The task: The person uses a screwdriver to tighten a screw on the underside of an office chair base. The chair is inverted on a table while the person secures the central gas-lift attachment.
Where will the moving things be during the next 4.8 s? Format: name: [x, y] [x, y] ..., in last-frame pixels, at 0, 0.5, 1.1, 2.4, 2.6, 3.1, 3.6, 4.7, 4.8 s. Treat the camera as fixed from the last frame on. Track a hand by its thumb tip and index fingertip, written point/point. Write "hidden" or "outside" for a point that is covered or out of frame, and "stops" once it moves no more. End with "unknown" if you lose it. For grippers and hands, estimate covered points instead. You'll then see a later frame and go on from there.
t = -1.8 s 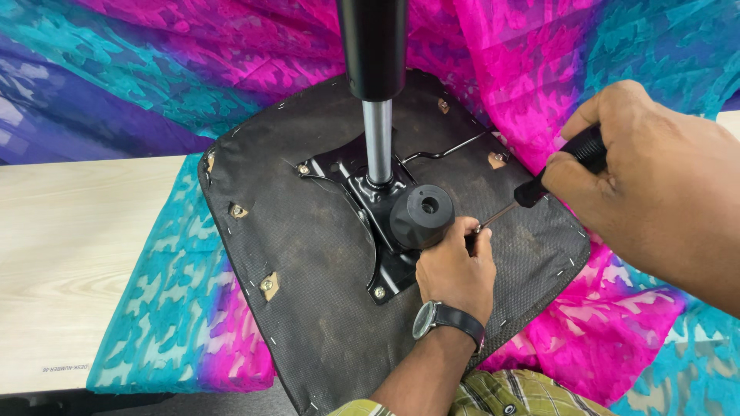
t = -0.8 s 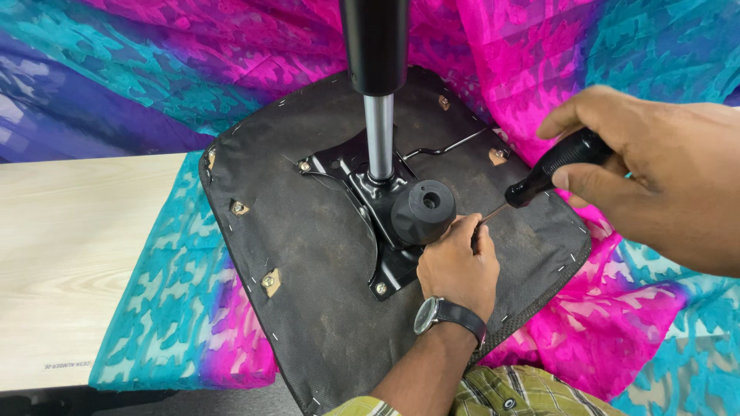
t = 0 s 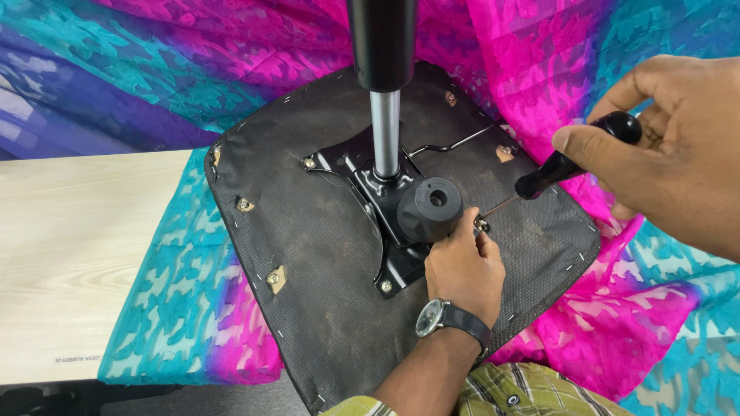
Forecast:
black-handled screwdriver: [553, 172] [552, 173] [540, 208] [483, 226] [482, 242] [469, 238] [466, 243] [461, 245] [458, 245]
left hand: [482, 235]/[473, 213] [484, 232]/[479, 215] [500, 246]/[488, 236] [469, 256]/[470, 250] stops
right hand: [566, 141]/[602, 137] [568, 134]/[602, 135] [534, 212]/[575, 177] [501, 237]/[495, 229] [490, 238]/[487, 224] [498, 249]/[483, 232] [482, 230]/[481, 229] [478, 235]/[490, 201] [487, 234]/[481, 207]

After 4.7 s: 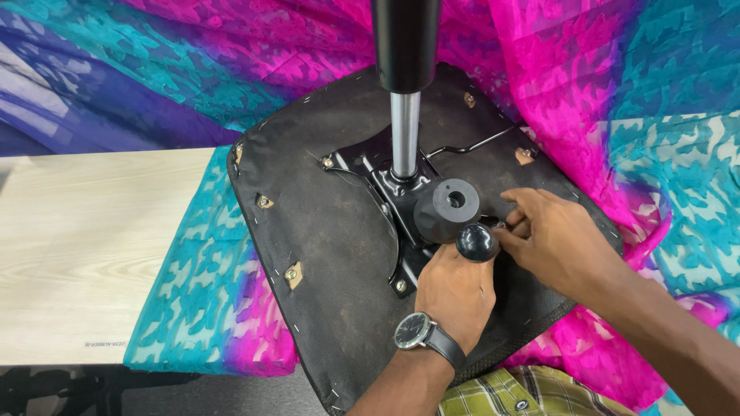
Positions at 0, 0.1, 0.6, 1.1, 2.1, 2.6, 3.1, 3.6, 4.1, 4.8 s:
right hand: [493, 233]/[507, 199] [503, 232]/[497, 205] [490, 231]/[505, 233] [504, 224]/[498, 217] [506, 226]/[501, 220] [504, 237]/[500, 216] [495, 230]/[506, 231] [509, 241]/[497, 227] [500, 239]/[492, 213] [496, 232]/[505, 224]

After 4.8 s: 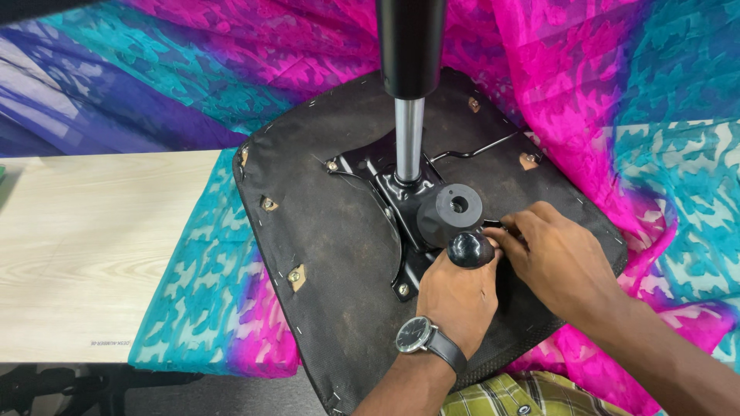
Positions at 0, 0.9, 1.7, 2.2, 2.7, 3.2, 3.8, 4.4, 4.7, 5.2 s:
black-handled screwdriver: [469, 250] [468, 252] [501, 238] [572, 185] [585, 182] [583, 180] [597, 186] [604, 198] [604, 197] [599, 193]
left hand: [495, 257]/[495, 250] [494, 256]/[495, 250] [488, 274]/[496, 245] [509, 257]/[494, 227] [508, 239]/[496, 236] [504, 235]/[497, 234] [505, 235]/[497, 236] [509, 231]/[490, 231] [516, 235]/[495, 233] [512, 234]/[501, 235]
right hand: [499, 236]/[508, 228] [512, 241]/[501, 225] [531, 222]/[506, 208] [551, 180]/[586, 172] [575, 169]/[636, 152] [574, 174]/[637, 109] [603, 166]/[668, 136] [613, 193]/[627, 142] [604, 173]/[651, 172] [603, 200]/[602, 145]

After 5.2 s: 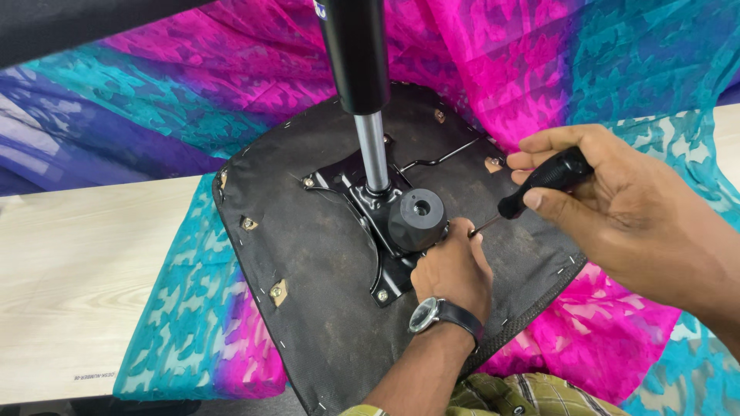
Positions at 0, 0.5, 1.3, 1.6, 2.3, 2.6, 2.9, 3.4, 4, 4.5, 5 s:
black-handled screwdriver: [532, 193] [538, 193] [532, 196] [524, 189] [539, 203] [522, 195] [526, 190] [533, 202] [516, 187] [520, 195] [526, 194]
right hand: [535, 199]/[532, 149] [536, 168]/[584, 164] [533, 176]/[600, 207] [528, 194]/[535, 147] [557, 182]/[605, 225] [529, 202]/[536, 160] [531, 186]/[564, 170] [533, 187]/[589, 187] [510, 172]/[565, 198] [520, 201]/[525, 160] [524, 165]/[584, 216]

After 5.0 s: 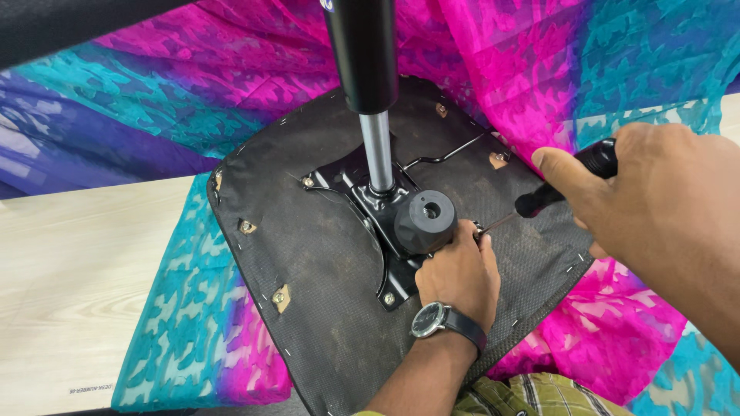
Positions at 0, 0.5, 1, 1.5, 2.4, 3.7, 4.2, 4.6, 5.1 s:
black-handled screwdriver: [546, 194] [542, 192] [550, 194] [538, 185] [540, 181] [543, 179] [549, 187] stops
left hand: [487, 239]/[472, 235] [484, 240]/[470, 231] [484, 241]/[474, 235] [482, 240]/[471, 233] [544, 212]/[514, 176] [481, 255]/[483, 211] [478, 258]/[478, 223] [477, 254]/[473, 232] [488, 265]/[481, 234]
right hand: [543, 164]/[609, 216] [567, 193]/[564, 152] [553, 161]/[615, 199] [563, 177]/[574, 152] [540, 160]/[562, 139] [564, 182]/[564, 137] [556, 191]/[558, 127] [543, 179]/[595, 189] [583, 186]/[579, 147]

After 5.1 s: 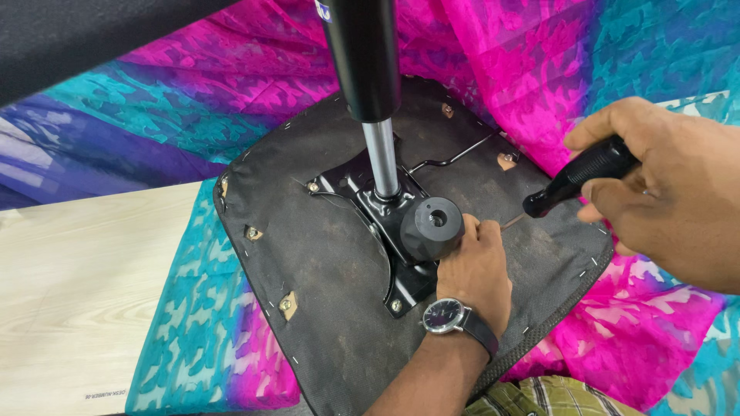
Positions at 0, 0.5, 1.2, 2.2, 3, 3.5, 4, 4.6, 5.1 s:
left hand: [496, 268]/[489, 237] [493, 262]/[487, 236] [492, 270]/[481, 236] [499, 275]/[485, 236] [489, 265]/[479, 236] [488, 258]/[489, 231] [488, 254]/[477, 226] [488, 267]/[476, 233] [495, 267]/[483, 234]
right hand: [596, 188]/[591, 146] [561, 166]/[579, 123] [556, 183]/[595, 149] [582, 196]/[591, 159] [574, 176]/[599, 152] [587, 192]/[584, 148] [574, 183]/[618, 178] [558, 163]/[624, 204] [579, 178]/[594, 151]

